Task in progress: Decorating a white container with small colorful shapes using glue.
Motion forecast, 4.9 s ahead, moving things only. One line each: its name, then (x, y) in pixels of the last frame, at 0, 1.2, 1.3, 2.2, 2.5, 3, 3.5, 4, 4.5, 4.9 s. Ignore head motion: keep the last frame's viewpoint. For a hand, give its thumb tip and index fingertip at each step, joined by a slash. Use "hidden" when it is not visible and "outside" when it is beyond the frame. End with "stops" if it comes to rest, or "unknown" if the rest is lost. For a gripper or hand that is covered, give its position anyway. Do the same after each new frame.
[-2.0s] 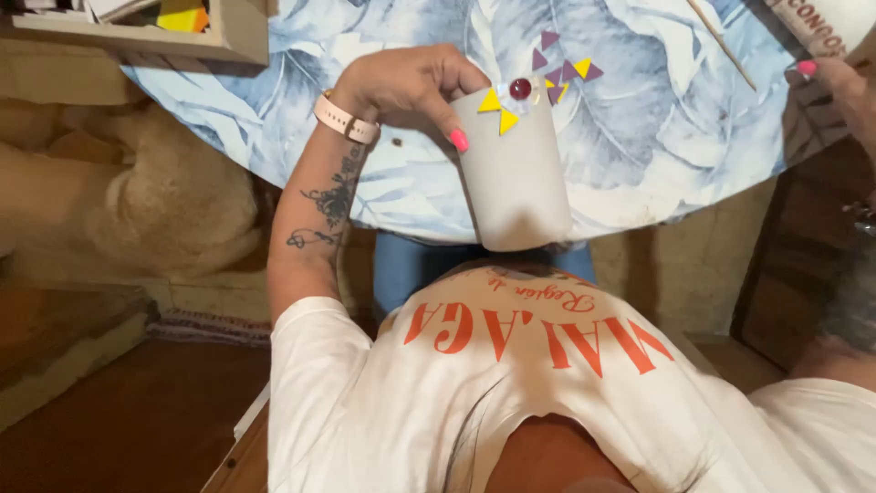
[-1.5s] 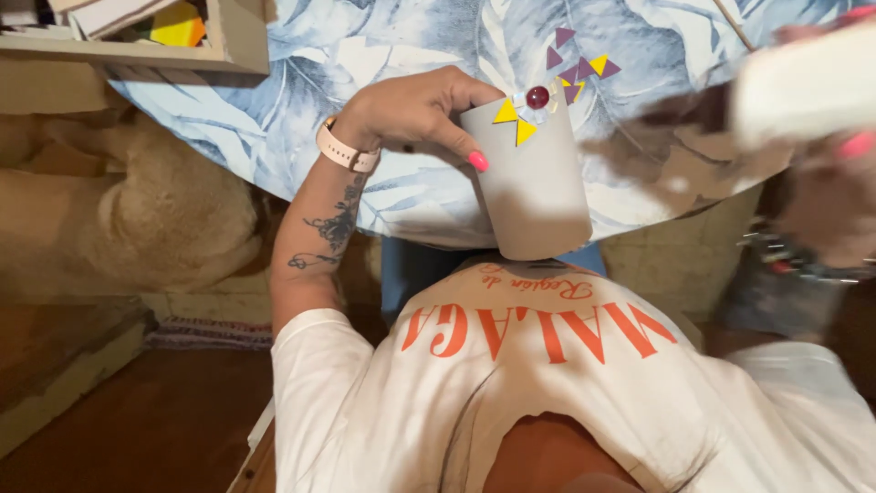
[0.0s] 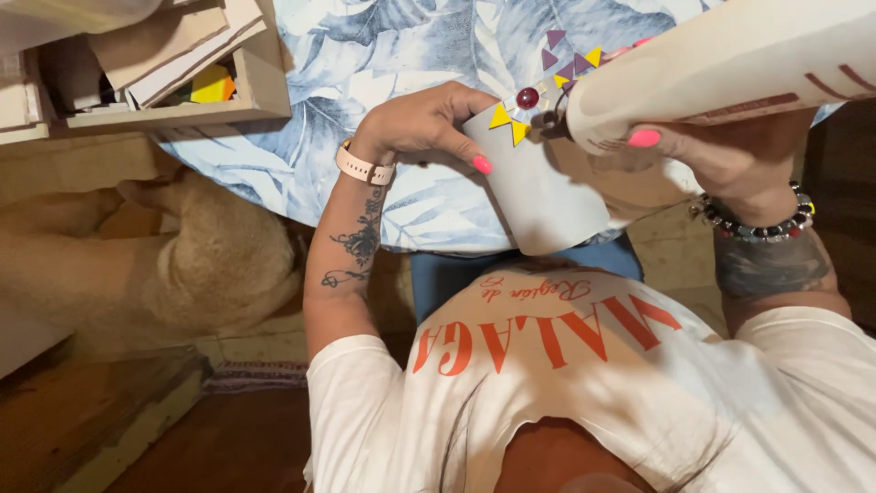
white cylindrical container: (538, 175) (540, 176) (542, 177) (531, 174) (529, 172) (525, 174) (525, 172) (525, 175) (520, 176) (513, 176)
white glue bottle: (725, 71) (724, 83) (726, 73) (818, 32) (774, 13) stops
yellow triangle tile: (593, 58) (593, 58) (593, 58) (593, 58) (593, 58) (593, 58) (593, 58) (567, 94) (538, 134) (522, 166)
purple triangle tile: (606, 55) (606, 55) (606, 55) (606, 55) (606, 55) (614, 48) (621, 41) (616, 46) stops
left hand: (489, 170)/(514, 150) (490, 170)/(514, 151) (491, 170)/(515, 151) (480, 174)/(504, 153) (476, 174)/(501, 154) (475, 175)/(500, 154) (475, 174)/(498, 156) (474, 175)/(497, 157) stops
right hand: (636, 133)/(721, 58) (687, 121)/(701, 44) (754, 77)/(646, 47) (781, 34)/(800, 24) (723, 33)/outside (582, 89)/(597, 77) (633, 27)/(627, 7) (613, 39)/(615, 10) (533, 150)/(548, 147) (526, 180)/(558, 133)

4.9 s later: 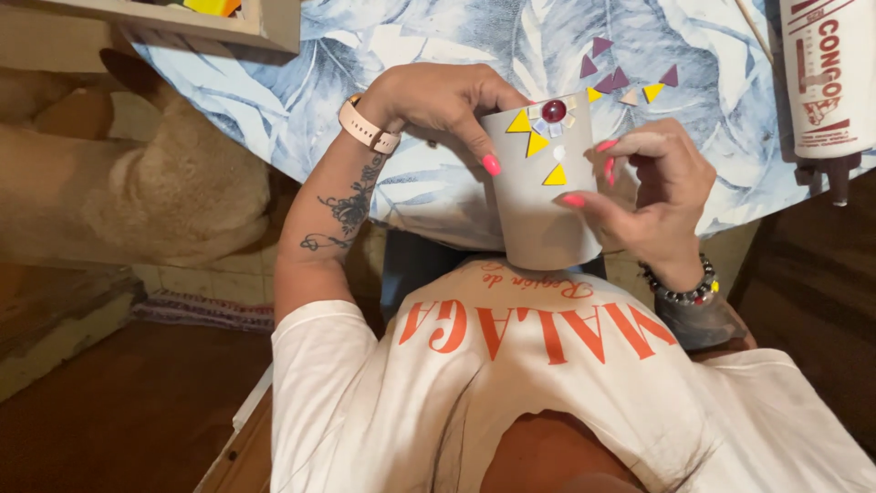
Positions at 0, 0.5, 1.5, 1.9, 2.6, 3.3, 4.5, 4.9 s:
yellow triangle tile: (556, 177) (558, 176) (565, 167) (559, 153) (561, 151) (560, 150) stops
right hand: (558, 194)/(604, 153) (543, 183)/(574, 171) (555, 177)/(580, 154) (554, 169)/(581, 137) (562, 160)/(581, 141) (566, 158)/(579, 140) (562, 194)/(559, 144) (560, 190)/(562, 140)

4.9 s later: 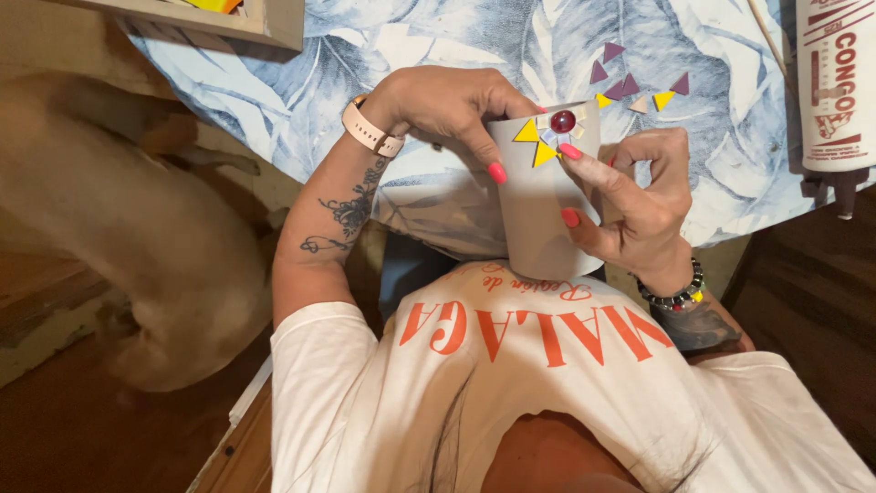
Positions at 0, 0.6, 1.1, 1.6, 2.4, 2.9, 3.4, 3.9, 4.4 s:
white cylindrical container: (549, 194) (549, 195) (548, 196) (547, 197) (534, 228) stops
yellow triangle tile: (565, 159) (568, 160) (567, 159) (568, 163) (550, 206) (551, 201) stops
left hand: (502, 178)/(541, 164) (503, 179)/(543, 163) (502, 181)/(542, 164) (503, 189)/(537, 169) (491, 220)/(522, 204) stops
right hand: (569, 203)/(572, 153) (578, 168)/(589, 153) (578, 167)/(591, 153) (578, 187)/(603, 163) (539, 255)/(557, 213) (560, 220)/(578, 213) (564, 214)/(554, 209) (562, 217)/(557, 209) (567, 210)/(571, 191)

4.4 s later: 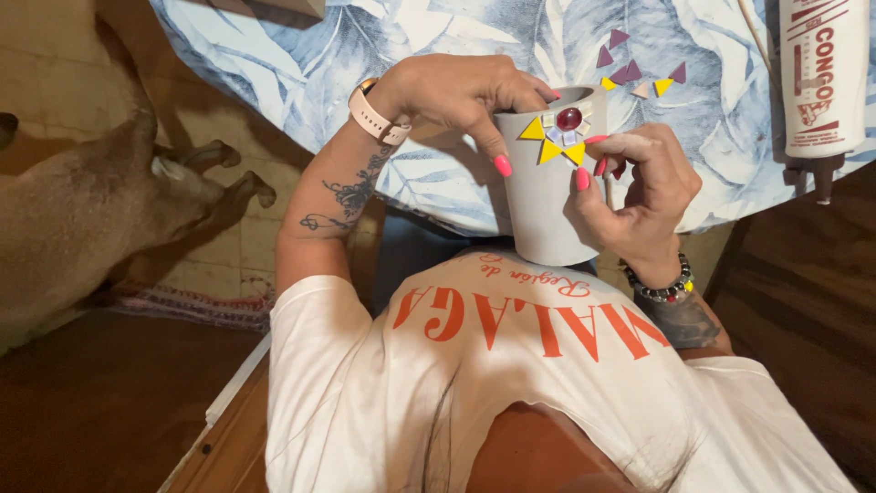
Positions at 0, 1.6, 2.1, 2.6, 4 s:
white cylindrical container: (552, 181) (546, 168) (539, 170) (531, 167) (519, 171)
white glue bottle: (821, 71) (832, 51) (808, 72) (742, 89) (748, 99)
yellow triangle tile: (575, 153) (555, 129) (537, 138) (535, 134) (526, 136)
left hand: (509, 175)/(547, 158) (491, 158)/(531, 142) (482, 159)/(522, 147) (479, 158)/(520, 151) (468, 157)/(508, 152)
right hand: (589, 166)/(595, 146) (767, 93)/(848, 66) (860, 112)/(837, 19) (782, 138)/(814, 44) (729, 137)/(790, 41)

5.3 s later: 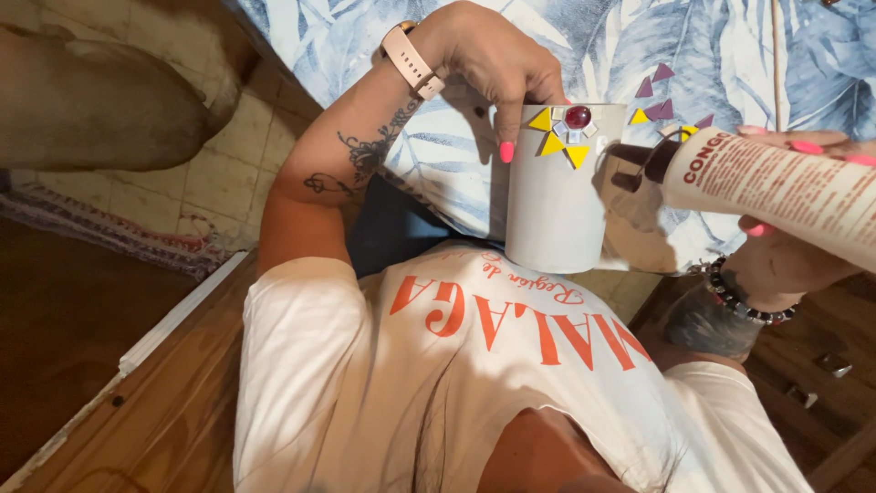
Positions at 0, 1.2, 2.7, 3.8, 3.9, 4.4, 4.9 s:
white cylindrical container: (560, 189) (562, 189) (572, 184) (578, 179) stops
white glue bottle: (780, 189) (796, 143) (836, 158) (846, 127) stops
yellow triangle tile: (687, 133) (687, 133) (687, 133) (705, 140) (680, 163) (610, 144) (606, 142)
right hand: (747, 215)/(823, 159) (783, 169)/(869, 103) (852, 156)/(856, 152) (709, 138)/(733, 126) (689, 154)/(707, 143) (605, 150)/(645, 109) (621, 135)/(638, 132)

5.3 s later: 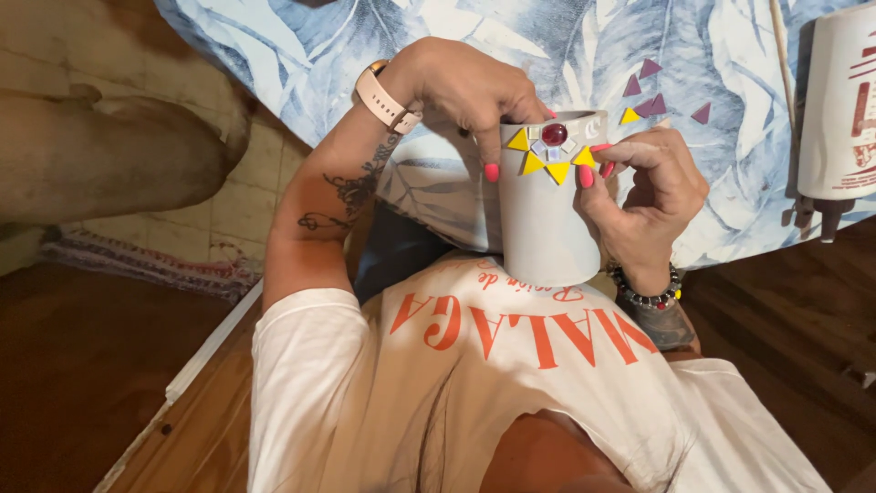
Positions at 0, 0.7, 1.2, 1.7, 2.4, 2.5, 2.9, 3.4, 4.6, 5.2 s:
yellow triangle tile: (558, 171) (558, 170) (559, 170) (558, 170) (558, 169) (558, 169) (558, 168) (559, 171) (546, 179) (543, 180)
yellow triangle tile: (584, 157) (582, 154) (582, 152) (580, 152) (579, 152) (580, 153) (580, 153) (580, 154) (572, 162) (568, 164)
yellow triangle tile: (630, 116) (630, 116) (630, 116) (630, 116) (630, 116) (630, 116) (630, 116) (630, 116) (646, 114) (587, 139)
right hand: (588, 157)/(600, 152) (585, 153)/(597, 147) (585, 154)/(598, 146) (583, 154)/(598, 146) (583, 167)/(586, 175) (584, 167)/(583, 173) (586, 167)/(579, 168) (595, 174)/(595, 177) (645, 111)/(658, 104) (578, 148)/(593, 122)

